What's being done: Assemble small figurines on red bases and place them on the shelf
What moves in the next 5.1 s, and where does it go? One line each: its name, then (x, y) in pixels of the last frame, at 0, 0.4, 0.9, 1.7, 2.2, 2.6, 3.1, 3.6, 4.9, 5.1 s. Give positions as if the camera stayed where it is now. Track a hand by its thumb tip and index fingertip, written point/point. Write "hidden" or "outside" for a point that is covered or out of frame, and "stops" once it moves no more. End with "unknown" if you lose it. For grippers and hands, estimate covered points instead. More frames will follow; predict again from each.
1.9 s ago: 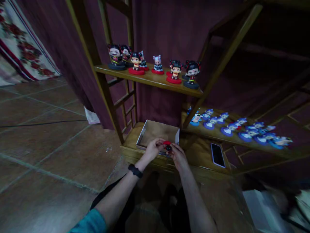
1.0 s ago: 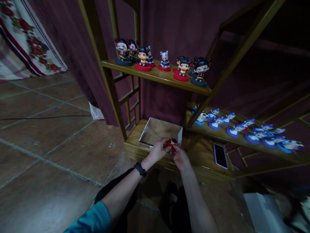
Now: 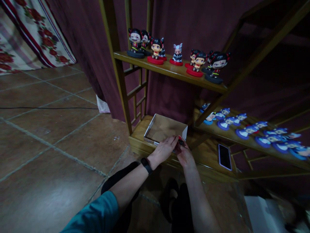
small black-haired figurine on a red base: (180, 142) (177, 142) (175, 141) stops
left hand: (173, 147)/(181, 138) (174, 144)/(179, 138) (174, 141)/(175, 140) (171, 140)/(171, 140) (171, 142)/(170, 140) (171, 142)/(171, 140) (171, 141)/(170, 140) (171, 142)/(171, 140) (174, 143)/(172, 141) (174, 143)/(172, 141)
right hand: (178, 144)/(181, 137) (178, 143)/(180, 137) (178, 141)/(179, 137) (177, 143)/(176, 139) (177, 141)/(175, 138) (177, 141)/(175, 139) (177, 142)/(175, 139) (176, 142)/(175, 139) (174, 143)/(173, 140) (174, 143)/(173, 140)

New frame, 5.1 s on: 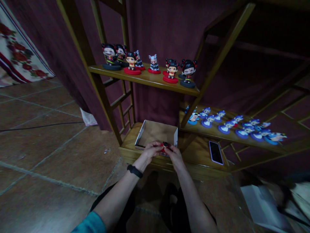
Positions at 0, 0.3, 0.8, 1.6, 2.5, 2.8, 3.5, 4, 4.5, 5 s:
left hand: (165, 147)/(163, 146) (165, 147)/(162, 144) (165, 148)/(163, 143) (167, 148)/(166, 143) (165, 150)/(169, 142) (163, 151)/(169, 143) (164, 152)/(170, 142) (164, 151)/(169, 142) (166, 150)/(168, 144) (166, 147)/(166, 145)
right hand: (164, 148)/(164, 145) (165, 148)/(165, 141) (165, 148)/(166, 141) (167, 147)/(168, 144) (168, 149)/(170, 142) (168, 150)/(170, 141) (168, 150)/(170, 142) (168, 150)/(169, 142) (166, 148)/(168, 144) (166, 148)/(168, 146)

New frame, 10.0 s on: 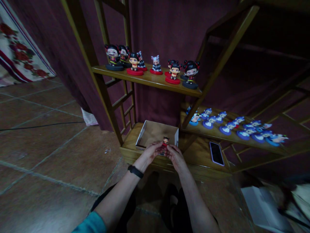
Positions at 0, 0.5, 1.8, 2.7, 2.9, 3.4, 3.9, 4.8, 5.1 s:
small black-haired figurine on a red base: (165, 143) (165, 144) (165, 147) (171, 151) (171, 151) (172, 152) (166, 149) (164, 147) (165, 146)
left hand: (164, 143)/(165, 144) (165, 147)/(164, 142) (165, 147)/(166, 144) (169, 154)/(174, 151) (169, 155)/(173, 152) (168, 154)/(172, 151) (162, 149)/(167, 145) (165, 148)/(162, 147) (167, 150)/(166, 145)

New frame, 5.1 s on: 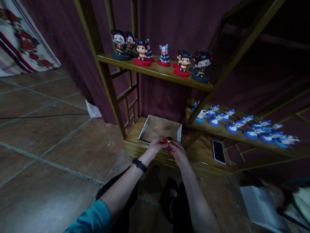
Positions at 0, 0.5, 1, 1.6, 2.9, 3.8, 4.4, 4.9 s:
small black-haired figurine on a red base: (168, 141) (168, 143) (172, 143) (174, 144) (161, 142) (164, 134) stops
left hand: (170, 145)/(169, 141) (167, 147)/(169, 141) (166, 146)/(171, 139) (167, 147)/(172, 139) (162, 145)/(161, 143) (164, 137)/(162, 135) stops
right hand: (169, 144)/(170, 143) (169, 144)/(170, 143) (169, 145)/(170, 140) (170, 145)/(171, 139) (165, 146)/(165, 142) (167, 137)/(168, 135) stops

